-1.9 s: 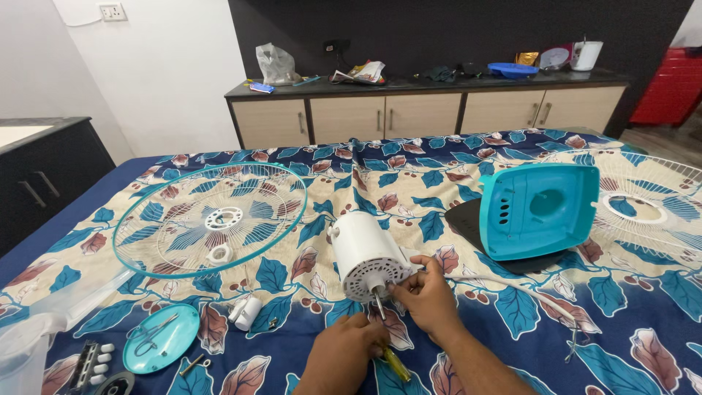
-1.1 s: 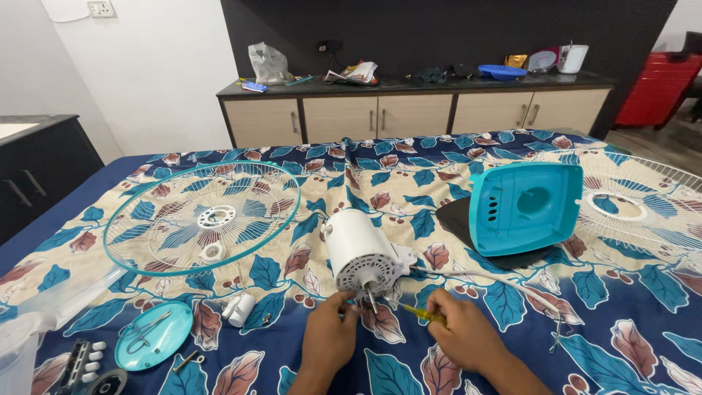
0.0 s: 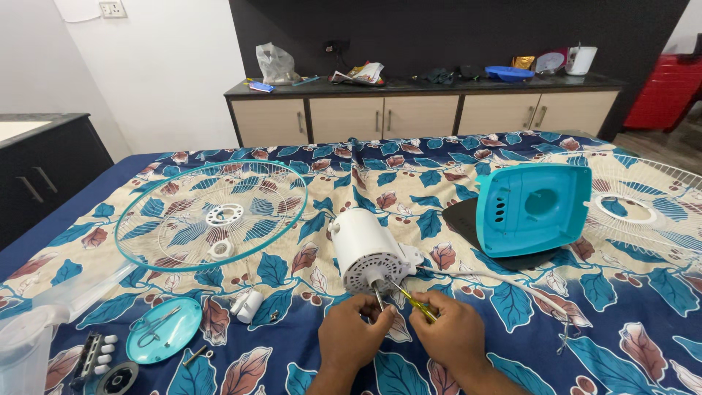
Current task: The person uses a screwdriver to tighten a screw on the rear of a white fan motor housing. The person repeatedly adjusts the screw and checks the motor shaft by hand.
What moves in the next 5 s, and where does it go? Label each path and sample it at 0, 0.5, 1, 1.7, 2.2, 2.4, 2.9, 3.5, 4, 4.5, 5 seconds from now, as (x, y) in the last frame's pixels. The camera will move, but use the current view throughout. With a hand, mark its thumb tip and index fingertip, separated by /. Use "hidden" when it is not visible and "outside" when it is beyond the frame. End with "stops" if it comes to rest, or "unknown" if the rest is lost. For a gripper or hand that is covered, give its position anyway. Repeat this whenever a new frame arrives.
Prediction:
yellow-handled screwdriver: (415, 302) (406, 299) (405, 299) (404, 311) (401, 318) stops
left hand: (393, 310)/(378, 313) (393, 310)/(380, 313) (393, 310)/(380, 310) (393, 309)/(380, 309) (419, 360)/(375, 313) (419, 355)/(376, 313) (417, 354)/(377, 310) (415, 358)/(378, 307) stops
right hand: (416, 310)/(416, 294) (410, 310)/(414, 300) (398, 305)/(408, 297) (400, 302)/(398, 305) (402, 300)/(395, 303) (403, 301)/(395, 304) (405, 304)/(396, 301) (406, 308)/(391, 304) (402, 314)/(390, 299) (401, 316)/(390, 309) (399, 318)/(393, 309)

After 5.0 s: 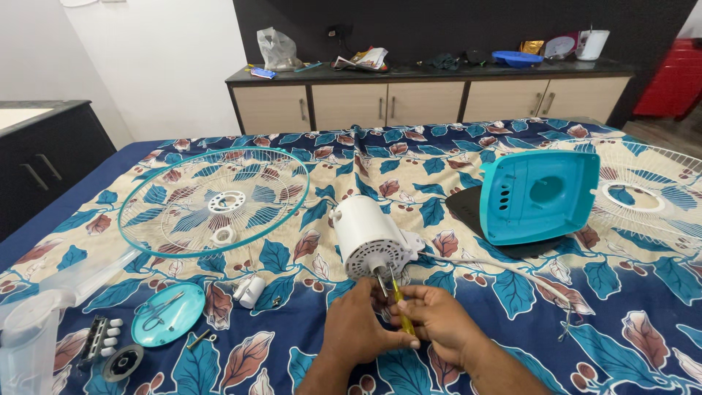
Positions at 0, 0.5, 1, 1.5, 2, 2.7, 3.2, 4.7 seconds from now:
yellow-handled screwdriver: (401, 306) (401, 300) (399, 299) (402, 306) (403, 304) (484, 274) stops
left hand: (417, 347)/(379, 296) (418, 342)/(378, 297) (418, 340)/(378, 296) (415, 345)/(378, 294) (417, 341)/(379, 296) (326, 300)/(320, 294) (268, 303)/(276, 290) (272, 303)/(274, 300)
right hand: (401, 303)/(395, 294) (396, 308)/(395, 295) (397, 307)/(395, 293) (409, 298)/(397, 287) (408, 299)/(397, 292) (475, 274)/(482, 269) (470, 277)/(479, 272) (468, 276)/(477, 274)

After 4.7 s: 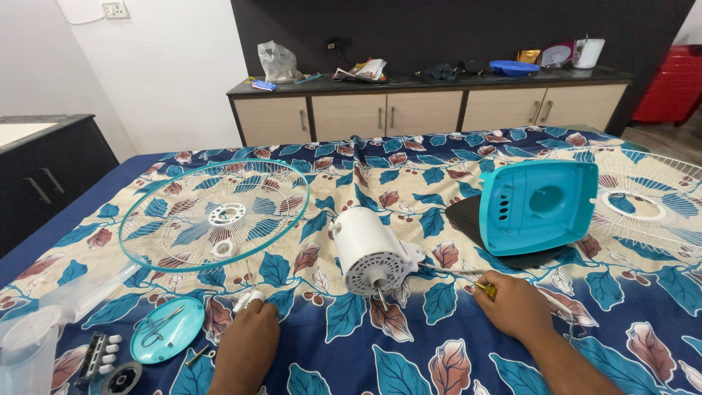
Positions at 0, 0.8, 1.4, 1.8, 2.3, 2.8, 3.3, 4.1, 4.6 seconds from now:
yellow-handled screwdriver: (486, 289) (489, 287) (456, 313) (405, 343) (406, 345) (407, 356) (241, 299) (228, 317) (228, 319)
small metal screw: hidden (368, 316) (381, 325) (389, 338) (389, 343) (408, 316) hidden hidden (419, 303)
left hand: (272, 321)/(274, 318) (367, 316)/(364, 311) (378, 325)/(376, 324) (384, 338)/(386, 333) (390, 342)/(384, 350) (404, 371)/(398, 357) (232, 316)/(224, 310) (250, 327)/(233, 327) (251, 326)/(232, 325)
right hand: (471, 291)/(480, 289) (472, 294)/(484, 283) (448, 324)/(443, 298) (394, 358)/(399, 334) (395, 352)/(392, 343) (411, 317)/(410, 319) (425, 304)/(424, 300) (421, 305)/(420, 302) (421, 307)/(417, 298)

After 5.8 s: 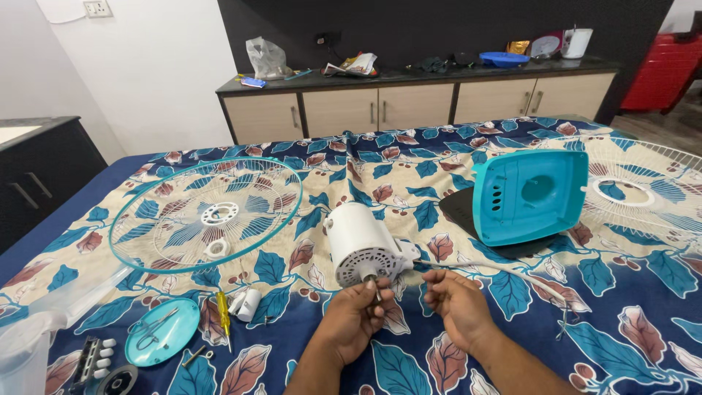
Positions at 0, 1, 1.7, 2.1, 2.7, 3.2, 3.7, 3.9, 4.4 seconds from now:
left hand: (371, 283)/(386, 284) (366, 280)/(383, 271) (364, 278)/(379, 268) (364, 279)/(379, 269) (362, 283)/(378, 277) stops
right hand: (437, 284)/(428, 278) (371, 286)/(383, 238) (372, 279)/(394, 248) (370, 282)/(395, 249) (374, 279)/(394, 249) (376, 278)/(394, 244) (373, 280)/(393, 243) (374, 282)/(394, 245) (408, 287)/(401, 271)

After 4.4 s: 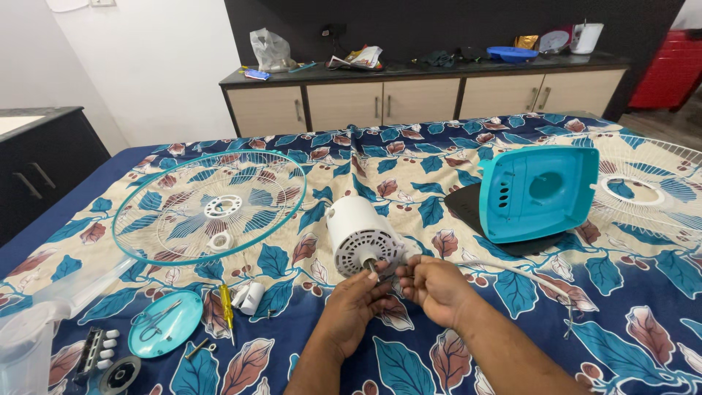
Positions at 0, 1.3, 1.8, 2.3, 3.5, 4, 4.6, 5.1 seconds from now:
right hand: (414, 281)/(408, 264) (375, 250)/(376, 245) (374, 245)/(378, 240) (367, 246)/(373, 241) (369, 244)/(382, 237) (373, 239)/(382, 233) (375, 249)/(374, 240) (376, 249)/(376, 244)

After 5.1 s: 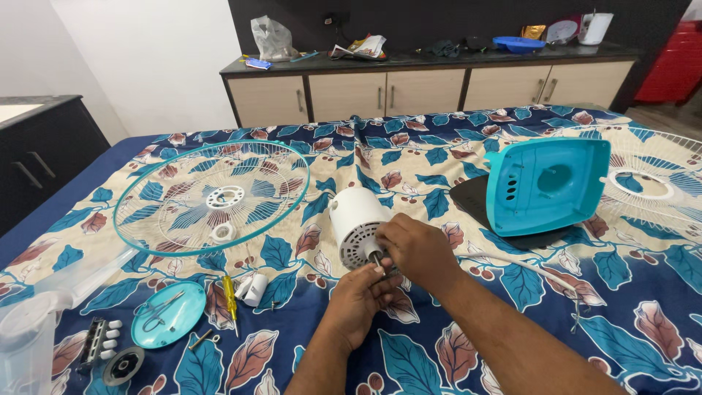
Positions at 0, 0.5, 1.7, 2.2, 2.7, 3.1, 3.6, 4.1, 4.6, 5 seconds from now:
right hand: (382, 242)/(382, 238) (382, 246)/(387, 239) (375, 238)/(377, 231) (373, 239)/(375, 233) stops

